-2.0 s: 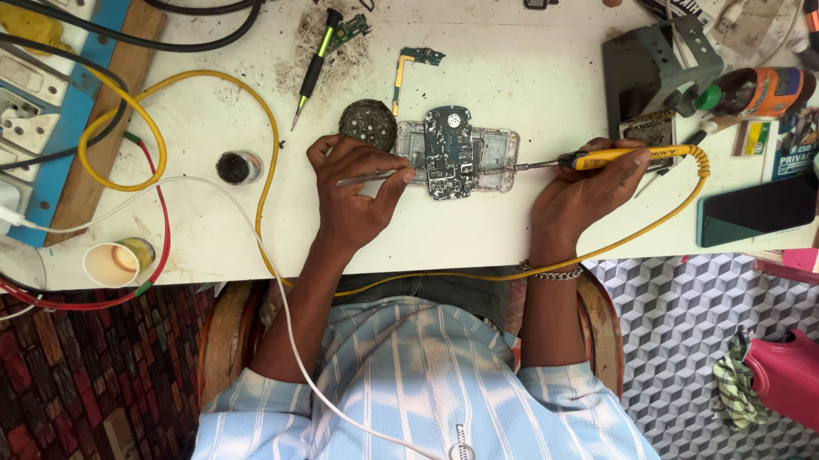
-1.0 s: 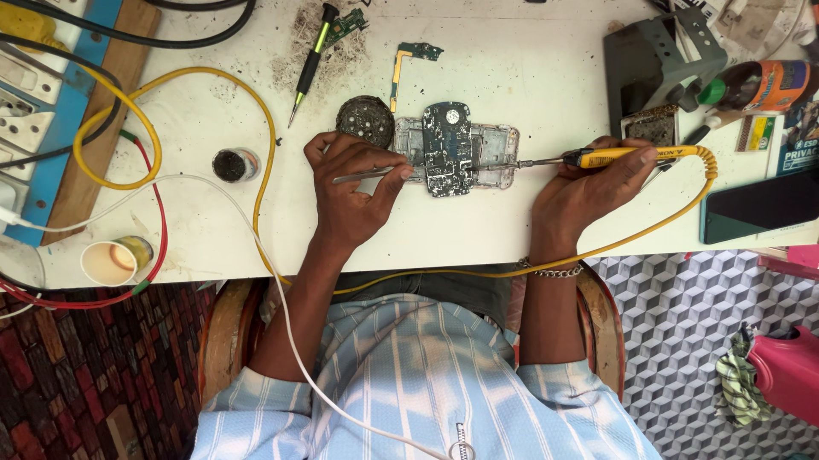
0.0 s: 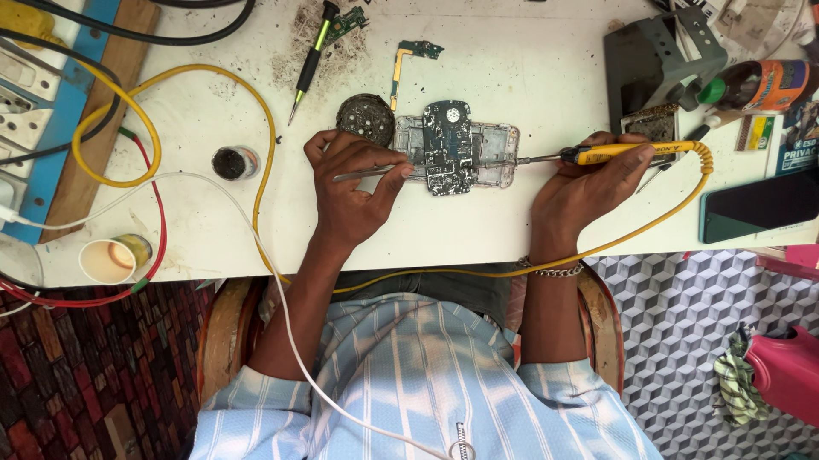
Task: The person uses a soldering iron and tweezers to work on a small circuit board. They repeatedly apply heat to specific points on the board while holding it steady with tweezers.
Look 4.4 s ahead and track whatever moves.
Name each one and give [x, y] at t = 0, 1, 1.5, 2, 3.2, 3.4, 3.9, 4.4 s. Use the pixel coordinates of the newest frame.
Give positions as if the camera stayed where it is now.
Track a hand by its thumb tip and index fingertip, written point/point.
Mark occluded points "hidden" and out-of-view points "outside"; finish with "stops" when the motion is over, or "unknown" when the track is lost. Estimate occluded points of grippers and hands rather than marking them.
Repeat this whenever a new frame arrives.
left hand: [414, 166]/[404, 166] [413, 164]/[402, 165] [413, 165]/[402, 164] [414, 164]/[402, 165] [411, 167]/[399, 164] [408, 167]/[399, 160] [405, 166]/[397, 152] [404, 159]/[396, 149]

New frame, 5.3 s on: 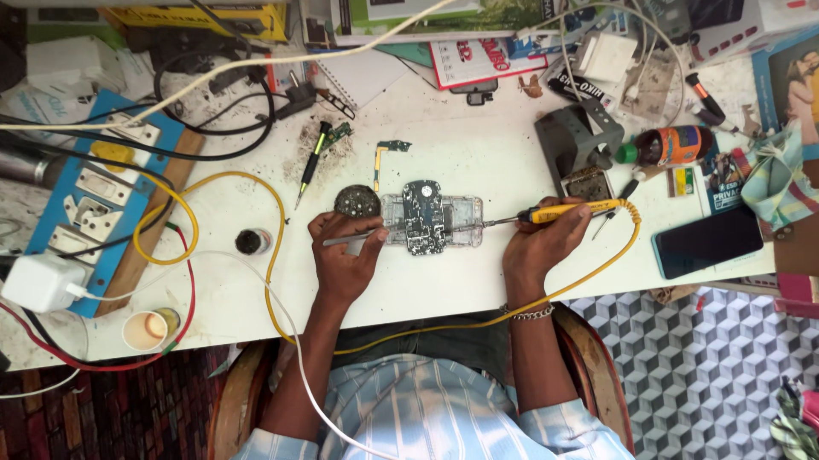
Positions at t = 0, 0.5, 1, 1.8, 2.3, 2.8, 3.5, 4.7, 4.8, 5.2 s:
yellow soldering iron: [541, 215] [537, 211] [533, 209] [535, 205] [535, 208] [537, 194] [564, 174] [545, 173] [545, 172] [539, 175]
metal tweezers: [360, 236] [361, 235] [360, 235] [363, 234] [360, 231] [358, 217] [347, 179] [364, 179] stops
left hand: [388, 232]/[380, 225] [389, 230]/[382, 224] [390, 227]/[383, 225] [390, 227]/[383, 221] [385, 228]/[376, 222] [376, 209]/[373, 206] [354, 176]/[360, 170] [386, 181]/[380, 178] stops
right hand: [590, 211]/[565, 201] [588, 206]/[563, 198] [580, 202]/[558, 195] [585, 200]/[561, 192] [586, 202]/[562, 194] [587, 190]/[561, 184] [620, 158]/[589, 156] [600, 157]/[570, 151] stops

